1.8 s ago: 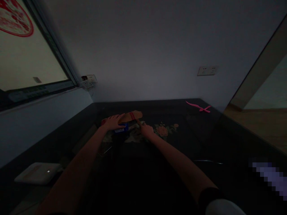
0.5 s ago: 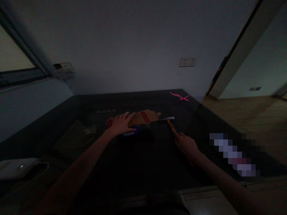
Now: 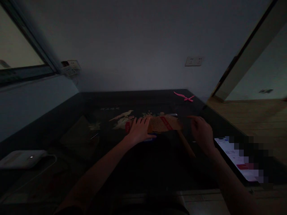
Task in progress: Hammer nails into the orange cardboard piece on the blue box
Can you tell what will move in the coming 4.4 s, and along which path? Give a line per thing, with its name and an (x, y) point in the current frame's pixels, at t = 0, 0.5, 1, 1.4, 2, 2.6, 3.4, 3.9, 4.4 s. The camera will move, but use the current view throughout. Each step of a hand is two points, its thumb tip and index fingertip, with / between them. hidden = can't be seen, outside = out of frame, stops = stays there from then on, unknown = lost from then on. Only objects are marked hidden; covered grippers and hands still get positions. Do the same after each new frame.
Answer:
bunch of thin nails: (94, 137) (94, 137) hidden hidden hidden hidden (137, 158) (139, 160) (140, 159)
left hand: (156, 137)/(151, 117) (158, 136)/(154, 118) (116, 124)/(118, 117) (100, 137)/(103, 129) (120, 149)/(125, 138) (144, 171)/(154, 155) (136, 154)/(139, 150) (137, 161)/(140, 156) (135, 154)/(138, 152)
right hand: (189, 122)/(185, 118) (156, 135)/(153, 133) (157, 135)/(153, 133) (157, 135)/(153, 133) (158, 135)/(153, 133) (157, 135)/(152, 132) (150, 157)/(148, 156) (151, 156)/(148, 155) (149, 156)/(146, 156)

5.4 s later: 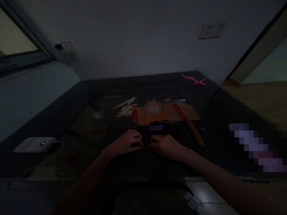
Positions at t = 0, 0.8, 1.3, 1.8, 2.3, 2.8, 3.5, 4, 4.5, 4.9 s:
wooden-handled hammer: (191, 125) (191, 125) (194, 124) (199, 114) (213, 88) (172, 103) (169, 110) (167, 116) stops
thin metal nail: hidden hidden (144, 103) (145, 106) (146, 108) (145, 109) stops
left hand: (141, 148)/(142, 147) (134, 140)/(136, 139) (142, 105)/(142, 102) (145, 106)/(146, 105) (145, 108)/(146, 106) (145, 109)/(145, 108) (145, 110)/(145, 109) (145, 110)/(145, 110) (145, 111)/(145, 109) (145, 111)/(144, 106)
right hand: (152, 150)/(148, 147) (200, 131)/(196, 129) (186, 124)/(185, 121) (190, 116)/(188, 110) (203, 93)/(200, 90) (170, 116)/(166, 110) (167, 124)/(160, 116) (169, 126)/(162, 119) (168, 128)/(161, 120) (168, 129)/(161, 122)

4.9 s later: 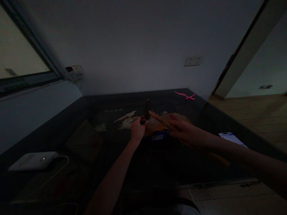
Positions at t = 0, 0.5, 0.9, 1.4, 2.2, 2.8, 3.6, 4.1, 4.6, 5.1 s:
wooden-handled hammer: (169, 124) (174, 125) (183, 132) (188, 133) (187, 134) (186, 134) (184, 134) (184, 126) (172, 123) (175, 121)
thin metal nail: hidden hidden hidden hidden hidden (149, 114) (150, 118) (150, 120) (148, 121) (148, 121)
left hand: (147, 122)/(146, 118) (147, 121)/(146, 117) (147, 120)/(148, 116) (144, 147)/(148, 146) (135, 155)/(136, 155) (149, 115)/(148, 114) (150, 120)/(149, 119) stops
right hand: (170, 135)/(163, 130) (173, 136)/(169, 128) (181, 141)/(178, 134) (186, 143)/(183, 136) (185, 145)/(181, 135) (185, 144)/(180, 135) (183, 144)/(179, 136) (183, 136)/(179, 127) (172, 134)/(166, 127) (174, 132)/(167, 125)

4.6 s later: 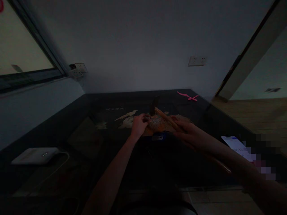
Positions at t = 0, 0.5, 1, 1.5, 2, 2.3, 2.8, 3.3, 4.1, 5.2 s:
wooden-handled hammer: (173, 124) (176, 122) (174, 122) (172, 126) (173, 127) (173, 125) (172, 130) (172, 129) (172, 130) (183, 133)
right hand: (173, 135)/(167, 128) (174, 134)/(167, 126) (174, 135)/(167, 128) (173, 136)/(166, 130) (174, 137)/(167, 133) (173, 136)/(167, 131) (172, 140)/(168, 135) (171, 139)/(167, 134) (172, 140)/(170, 136) (181, 141)/(177, 134)

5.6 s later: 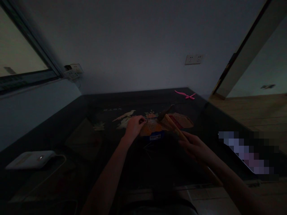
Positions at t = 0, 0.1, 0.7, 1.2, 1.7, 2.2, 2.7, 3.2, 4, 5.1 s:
wooden-handled hammer: (180, 133) (180, 133) (180, 133) (180, 133) (183, 130) (185, 129) (182, 130) (181, 131) (176, 121) (173, 125)
left hand: (145, 123)/(146, 122) (145, 123)/(146, 122) (145, 122)/(146, 121) (145, 122)/(146, 121) (147, 147)/(150, 146) (147, 156)/(147, 156) (147, 119)/(147, 118) (150, 119)/(150, 118) (150, 120)/(150, 118) (150, 121)/(150, 119)
right hand: (178, 141)/(174, 133) (178, 141)/(173, 133) (178, 142)/(174, 133) (178, 142)/(174, 134) (181, 141)/(177, 134) (184, 142)/(180, 134) (181, 142)/(177, 134) (179, 142)/(175, 133) (175, 133)/(169, 121) (173, 134)/(165, 127)

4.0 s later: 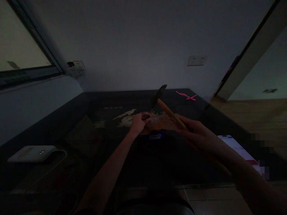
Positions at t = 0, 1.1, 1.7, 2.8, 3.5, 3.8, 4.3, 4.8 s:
wooden-handled hammer: (177, 121) (173, 125) (173, 124) (172, 124) (172, 127) (173, 126) (180, 126) (182, 124)
left hand: (150, 119)/(151, 117) (150, 120)/(151, 119) (150, 120)/(149, 115) (150, 120)/(149, 115) (151, 120)/(149, 116) (150, 120)/(150, 116) (148, 114)/(148, 109) (146, 148)/(148, 147)
right hand: (175, 132)/(169, 120) (173, 134)/(166, 127) (172, 135)/(166, 130) (172, 135)/(166, 129) (172, 137)/(167, 130) (172, 136)/(168, 129) (177, 133)/(174, 127) (180, 135)/(178, 130)

